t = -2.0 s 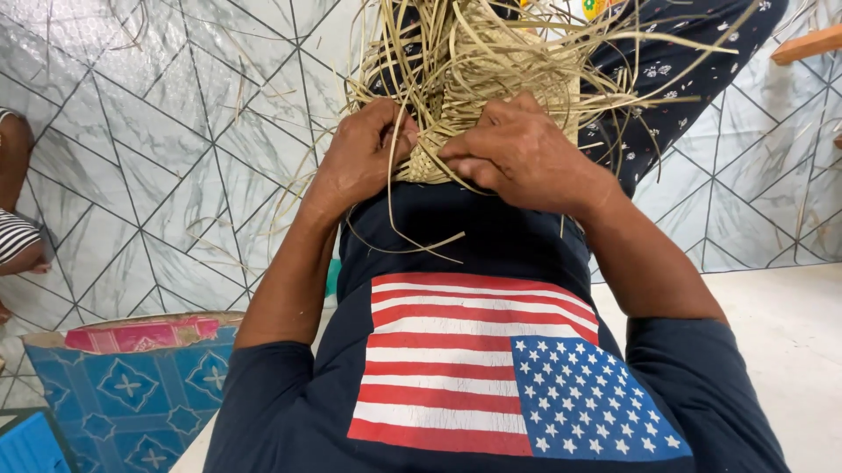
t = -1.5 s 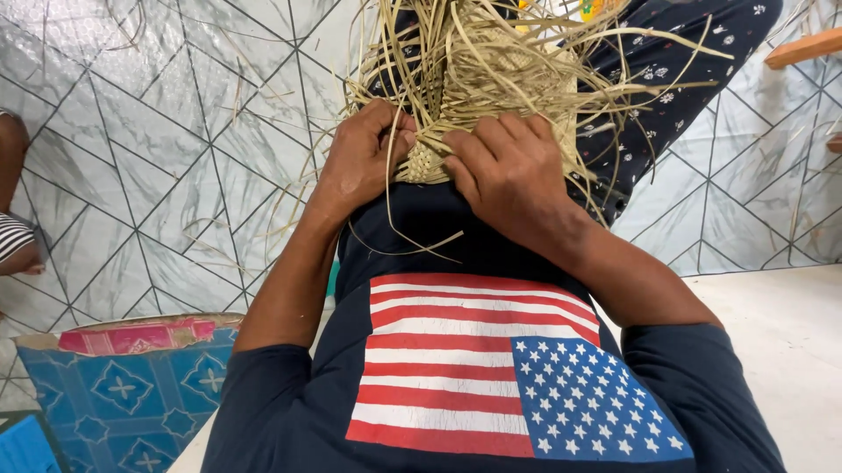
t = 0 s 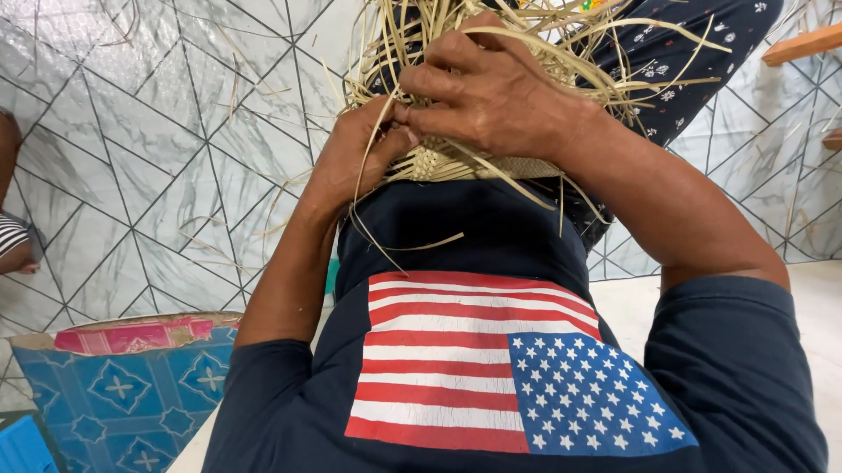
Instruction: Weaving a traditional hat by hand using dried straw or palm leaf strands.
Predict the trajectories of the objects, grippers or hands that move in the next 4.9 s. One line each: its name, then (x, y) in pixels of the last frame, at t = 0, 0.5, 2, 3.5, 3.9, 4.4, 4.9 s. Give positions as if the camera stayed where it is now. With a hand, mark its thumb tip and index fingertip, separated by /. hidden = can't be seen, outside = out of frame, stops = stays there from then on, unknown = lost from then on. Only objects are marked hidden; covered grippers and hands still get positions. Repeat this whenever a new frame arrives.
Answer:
partly woven straw hat: (476, 84) (478, 83) (491, 85) (480, 93) (479, 97) (473, 102) (472, 104)
left hand: (410, 140)/(406, 137) (414, 124)/(408, 108) (433, 135)/(428, 126) (403, 133)/(400, 140) (415, 131)/(405, 142) (417, 139)/(420, 141) (421, 134)/(421, 140)
right hand: (420, 110)/(408, 111) (449, 103)/(446, 99) (465, 103)/(471, 101) (444, 117)/(446, 121) (444, 109)/(447, 119) (436, 130)/(439, 140) (452, 106)/(452, 108)

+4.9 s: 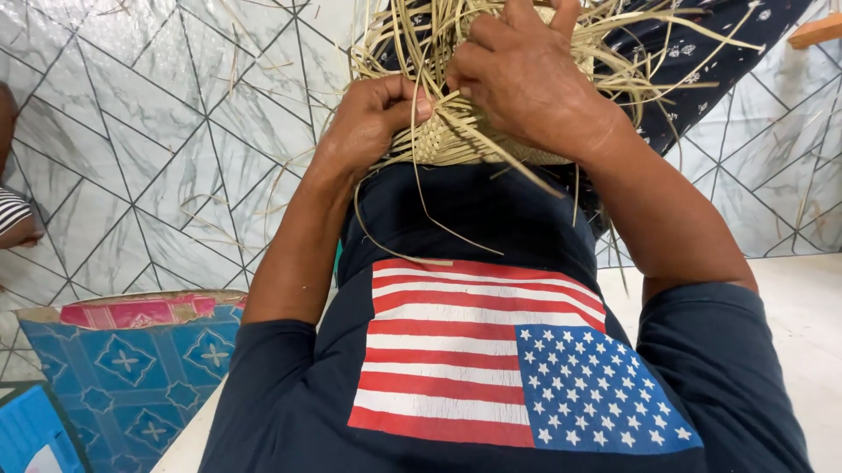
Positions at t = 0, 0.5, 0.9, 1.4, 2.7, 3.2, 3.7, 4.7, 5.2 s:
partly woven straw hat: (484, 76) (490, 62) (493, 61) (500, 62) outside outside outside outside (535, 15)
left hand: (427, 108)/(427, 115) (424, 101)/(427, 110) (422, 107)/(426, 108) (428, 109)/(434, 109) outside (460, 84)/(432, 60) (494, 48)/outside (421, 58)/(458, 16) (386, 55)/(417, 20)
right hand: (463, 79)/(463, 80) (460, 90)/(460, 95) (456, 68)/(461, 86) (473, 67)/(480, 64) (477, 111)/(505, 40) (484, 95)/(515, 23) (497, 114)/(544, 42) (590, 126)/(652, 41) (503, 162)/(521, 166)

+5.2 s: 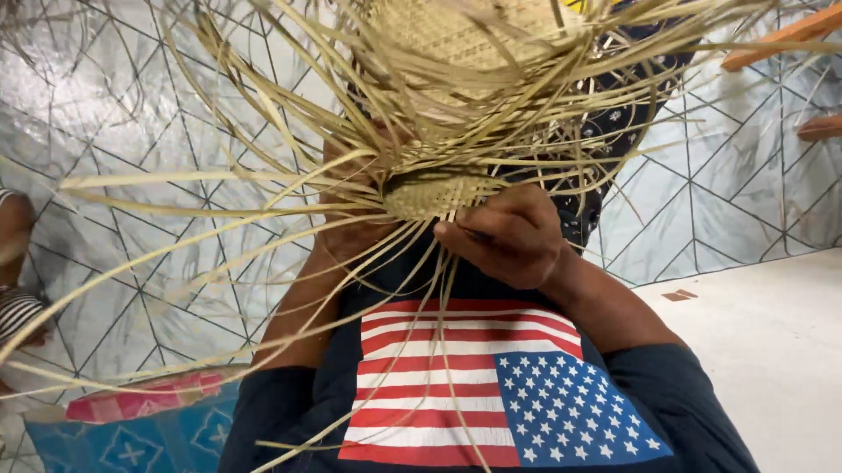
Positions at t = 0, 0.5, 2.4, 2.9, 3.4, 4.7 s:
partly woven straw hat: (454, 105) (466, 118) (438, 99) (459, 111) (462, 113) (468, 111)
left hand: (346, 145)/(366, 117) (371, 156)/(384, 134) (340, 169)/(374, 138) (467, 240)/(472, 214) (404, 154)/(386, 136) (394, 158)/(391, 137)
right hand: (444, 224)/(456, 226) (451, 228)/(444, 235) (457, 228)/(479, 237) (470, 159)/(451, 136) (457, 176)/(440, 159) (430, 146)/(429, 149)

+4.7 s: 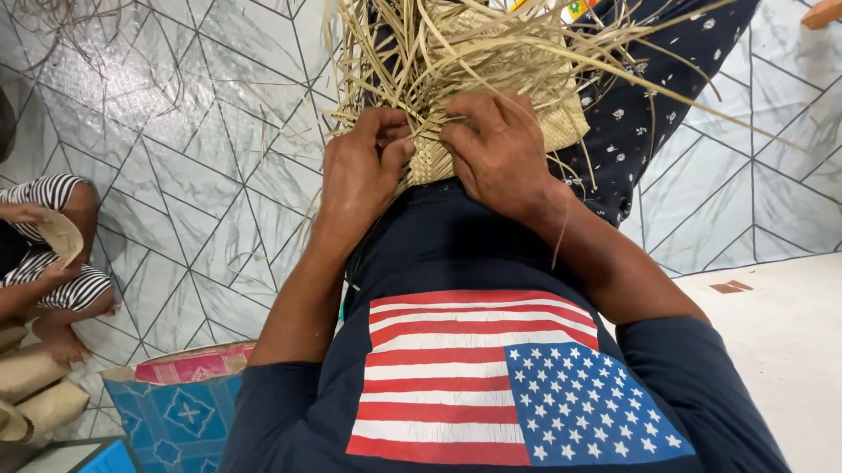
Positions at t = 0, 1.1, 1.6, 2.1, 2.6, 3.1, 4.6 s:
partly woven straw hat: (484, 92) (467, 95) (465, 95) (465, 94) (463, 88) (459, 89) (455, 88)
left hand: (407, 144)/(404, 122) (391, 140)/(391, 145) (389, 139)/(390, 142) (392, 141)/(393, 139) (396, 137)/(398, 134) (399, 133)/(398, 132) (391, 131)/(396, 131)
right hand: (442, 132)/(442, 135) (427, 110)/(442, 121) (420, 119)/(435, 122) (421, 116)/(433, 104) (430, 107)/(450, 111) (431, 103)/(449, 104) (435, 105)/(455, 93)

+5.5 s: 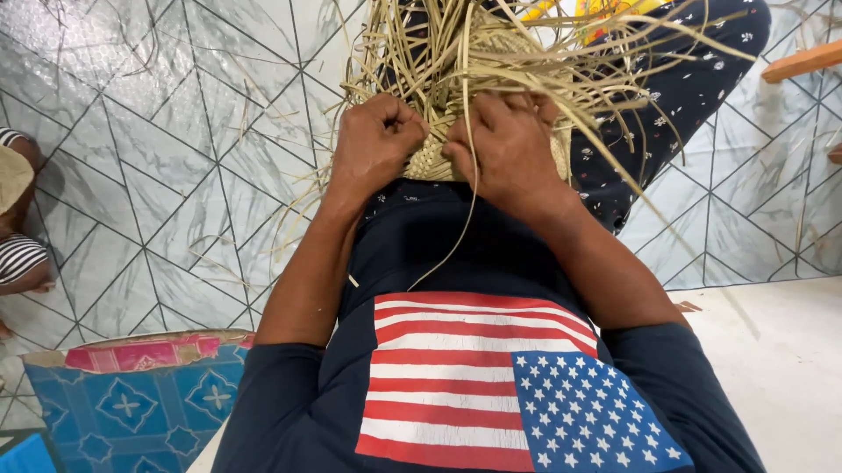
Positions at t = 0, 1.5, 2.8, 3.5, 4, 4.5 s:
left hand: (419, 128)/(423, 132) (423, 143)/(418, 127) (410, 137)/(416, 121) (417, 136)/(416, 138) (411, 143)/(410, 146) (407, 141)/(408, 144)
right hand: (440, 142)/(451, 134) (452, 132)/(461, 124) (439, 123)/(453, 121) (450, 127)/(452, 120) (458, 106)/(462, 113) (453, 124)/(429, 125)

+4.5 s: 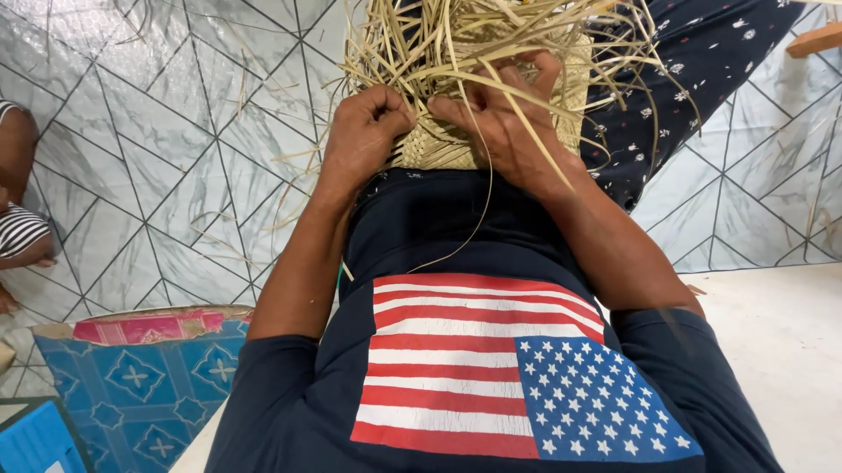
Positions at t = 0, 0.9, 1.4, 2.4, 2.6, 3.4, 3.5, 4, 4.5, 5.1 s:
left hand: (407, 121)/(409, 124) (410, 121)/(411, 125) (416, 126)/(414, 124) (421, 120)/(419, 126) (422, 115)/(421, 120) (426, 112)/(432, 117) (426, 108)/(431, 114) (427, 102)/(423, 117) (434, 108)/(438, 113) (444, 113)/(446, 120)
right hand: (456, 104)/(431, 104) (453, 121)/(435, 110) (421, 99)/(419, 88) (449, 127)/(459, 126) (453, 134)/(459, 135) (459, 122)/(454, 82) (455, 122)/(456, 100) (443, 94)/(464, 97) (485, 158)/(506, 120) (476, 146)/(473, 137)

